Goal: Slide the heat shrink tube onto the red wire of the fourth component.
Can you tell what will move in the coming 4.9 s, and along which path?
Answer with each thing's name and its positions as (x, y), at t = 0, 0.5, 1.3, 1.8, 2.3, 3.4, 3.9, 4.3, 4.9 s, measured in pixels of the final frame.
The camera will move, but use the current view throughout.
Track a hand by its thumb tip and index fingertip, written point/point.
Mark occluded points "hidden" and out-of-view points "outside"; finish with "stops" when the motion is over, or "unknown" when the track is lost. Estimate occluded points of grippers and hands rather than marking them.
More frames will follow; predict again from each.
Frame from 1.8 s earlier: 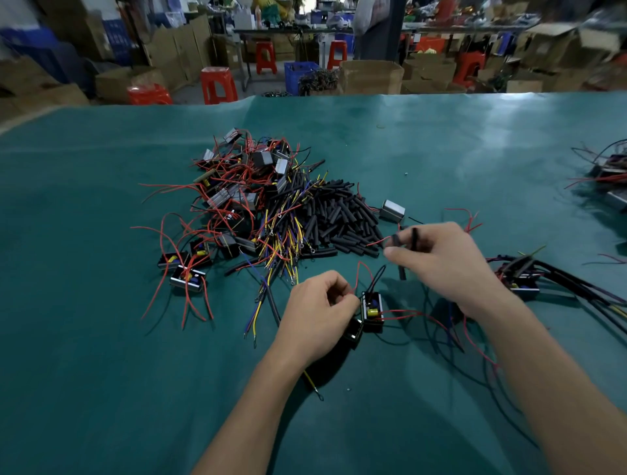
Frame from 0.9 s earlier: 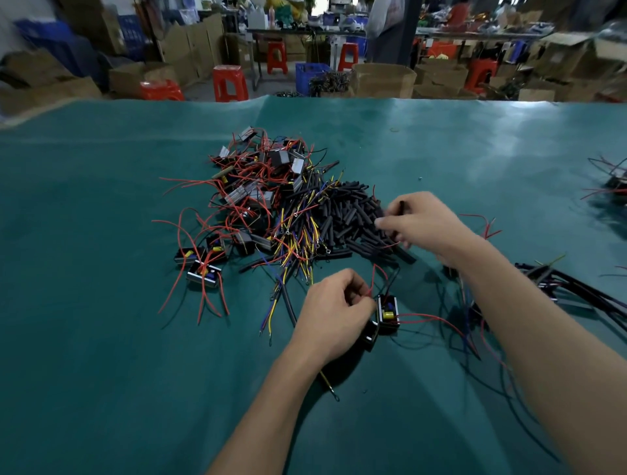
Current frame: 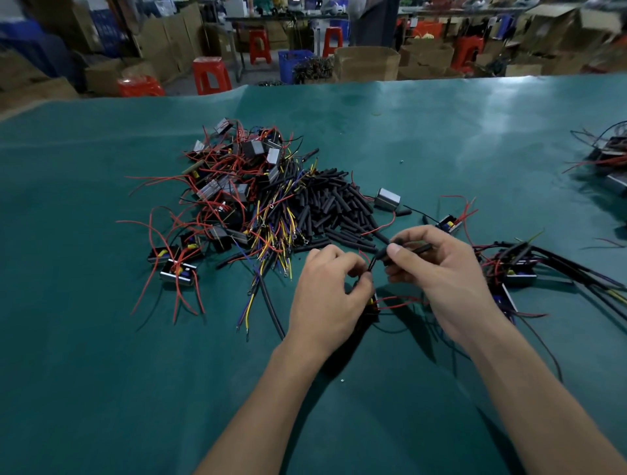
black heat shrink tube: (407, 252) (401, 257) (370, 273) (359, 273) stops
left hand: (367, 271)/(366, 274) (370, 273)/(368, 271) (368, 279)/(365, 276) (357, 279)/(351, 281) stops
right hand: (388, 249)/(392, 246) (384, 256)/(388, 253) (376, 261)/(375, 266) (367, 230)/(368, 226) (357, 220)/(359, 224) (362, 244)/(359, 245) (354, 229)/(353, 233) (328, 244)/(333, 236) (348, 226)/(353, 225)

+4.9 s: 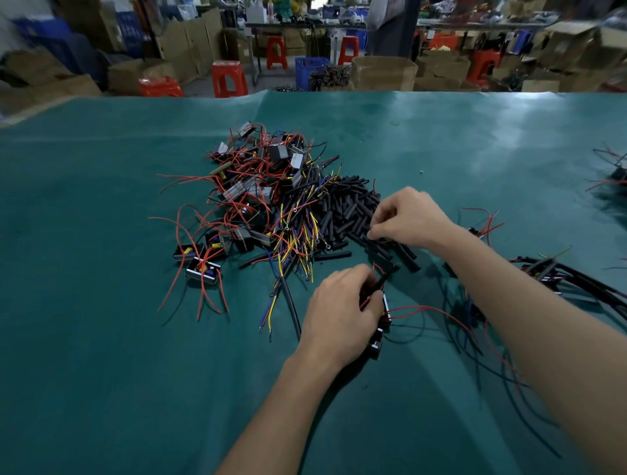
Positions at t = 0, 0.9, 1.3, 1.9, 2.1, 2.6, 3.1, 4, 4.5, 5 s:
right hand: (370, 234)/(376, 232) (376, 222)/(370, 224) (381, 236)/(386, 235) (367, 230)/(381, 233) (388, 224)/(396, 228) (393, 237)/(403, 240) (400, 235)/(393, 235) (446, 258)/(449, 249) (380, 248)/(375, 246) (374, 247)/(369, 245)

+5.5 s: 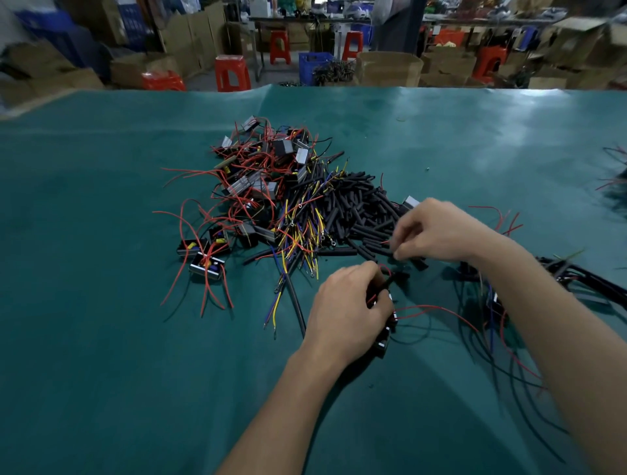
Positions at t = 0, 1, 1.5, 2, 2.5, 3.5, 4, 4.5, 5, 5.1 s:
small black component with red wires: (390, 317) (391, 321) (391, 319) (392, 320) (392, 324) (391, 322) (385, 316) (389, 317) (402, 305) (401, 307)
black heat shrink tube: hidden hidden (439, 236) (423, 247) (425, 248) (423, 259) (413, 270) (401, 269) (422, 261) (418, 266)
left hand: (387, 288)/(377, 292) (387, 289)/(375, 295) (387, 290)/(377, 294) (387, 290)/(376, 293) (385, 297)/(393, 291) (381, 297)/(397, 279) (386, 288)/(388, 281) (383, 291)/(382, 282) (397, 290)/(396, 287) (398, 292)/(397, 289)
right hand: (396, 255)/(393, 251) (449, 239)/(461, 225) (432, 223)/(432, 225) (431, 242)/(424, 238) (432, 235)/(435, 238) (421, 248)/(428, 254) (409, 276)/(415, 271) (385, 283)/(391, 277) (404, 275)/(412, 270) (403, 279)/(409, 272)

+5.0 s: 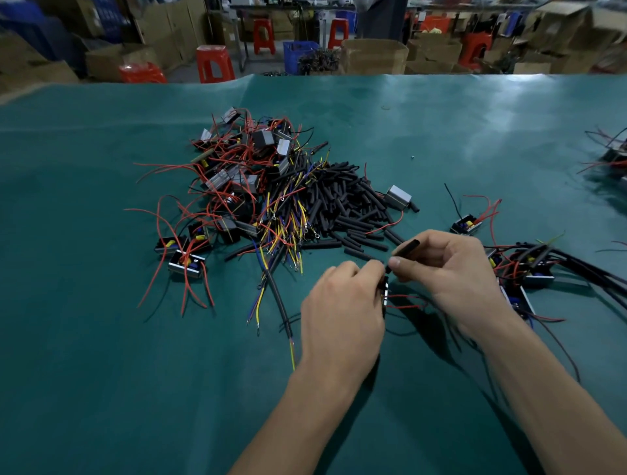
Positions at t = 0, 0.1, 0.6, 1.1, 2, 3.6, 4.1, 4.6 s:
small black component with red wires: (385, 296) (384, 297) (385, 297) (385, 297) hidden (376, 305) hidden hidden
black heat shrink tube: (405, 251) (401, 255) (385, 262) (391, 262) (393, 265) (371, 272) (373, 276) (374, 279)
black sleeved cable with yellow and purple wires: (282, 309) (282, 309) (282, 309) (282, 309) (282, 309) (282, 309) (281, 313) (308, 225)
left hand: (380, 281)/(379, 277) (381, 283)/(380, 280) (388, 276)/(382, 262) (383, 264)/(385, 262) (385, 276)/(381, 272) (379, 276)/(378, 263) unknown
right hand: (388, 266)/(395, 259) (386, 270)/(392, 262) (378, 280)/(377, 274) (393, 278)/(390, 259) (403, 260)/(403, 255) (388, 263)/(389, 264) (265, 290)/(283, 265) (298, 193)/(292, 179)

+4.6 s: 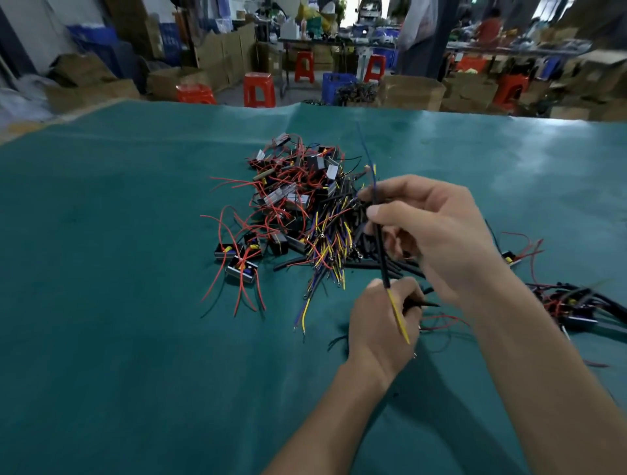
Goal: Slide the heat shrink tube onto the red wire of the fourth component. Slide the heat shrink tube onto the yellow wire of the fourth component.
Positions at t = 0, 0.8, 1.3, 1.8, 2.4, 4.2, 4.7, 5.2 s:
black sleeved cable with yellow and purple wires: (380, 245) (522, 255) (531, 244) (587, 247) (501, 285) hidden hidden hidden
black sleeved cable with yellow and purple wires: (317, 277) (317, 277) (317, 277) (317, 277) (317, 277) (300, 272) (387, 223) (489, 317)
left hand: (412, 306)/(423, 306) (429, 306)/(427, 294) (425, 305)/(431, 283) (423, 305)/(426, 298) (427, 305)/(428, 299) unknown
right hand: (366, 216)/(363, 204) (500, 262)/(492, 255) (517, 264)/(508, 281) (594, 252)/(558, 267) (502, 303)/(462, 268) (291, 272)/(289, 270) (372, 201)/(358, 174) (471, 267)/(472, 266)

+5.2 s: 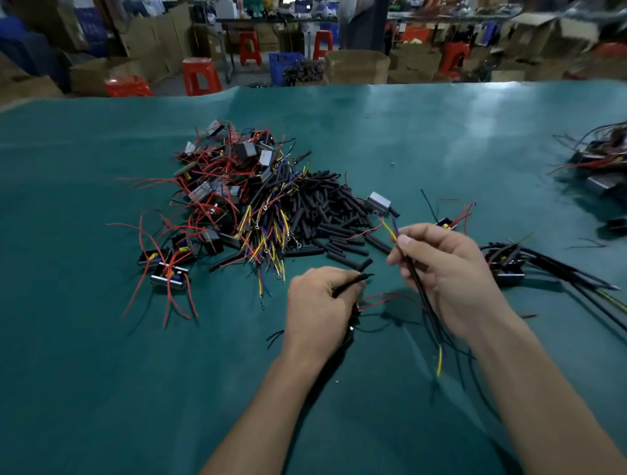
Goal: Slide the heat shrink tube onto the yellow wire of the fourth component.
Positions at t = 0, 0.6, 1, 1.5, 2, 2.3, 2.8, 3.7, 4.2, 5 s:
black sleeved cable with yellow and purple wires: (419, 289) (502, 211) (450, 236) (407, 313) (379, 323) (396, 304) (375, 284) (361, 316) (355, 330) (406, 303)
left hand: (362, 283)/(362, 276) (360, 284)/(362, 278) (359, 281)/(361, 275) (357, 276)/(359, 280) (357, 275)/(360, 289) (359, 278)/(364, 273) (358, 280)/(359, 275) (359, 277)/(356, 284) (356, 279)/(354, 288) (366, 281)/(364, 283)
right hand: (399, 241)/(397, 241) (435, 228)/(415, 221) (410, 263)/(393, 283) (376, 287)/(378, 314) (363, 281)/(363, 308) (385, 265)/(381, 256) (394, 243)/(388, 250) (374, 267)/(373, 266) (387, 273)/(380, 263) (438, 268)/(434, 269)

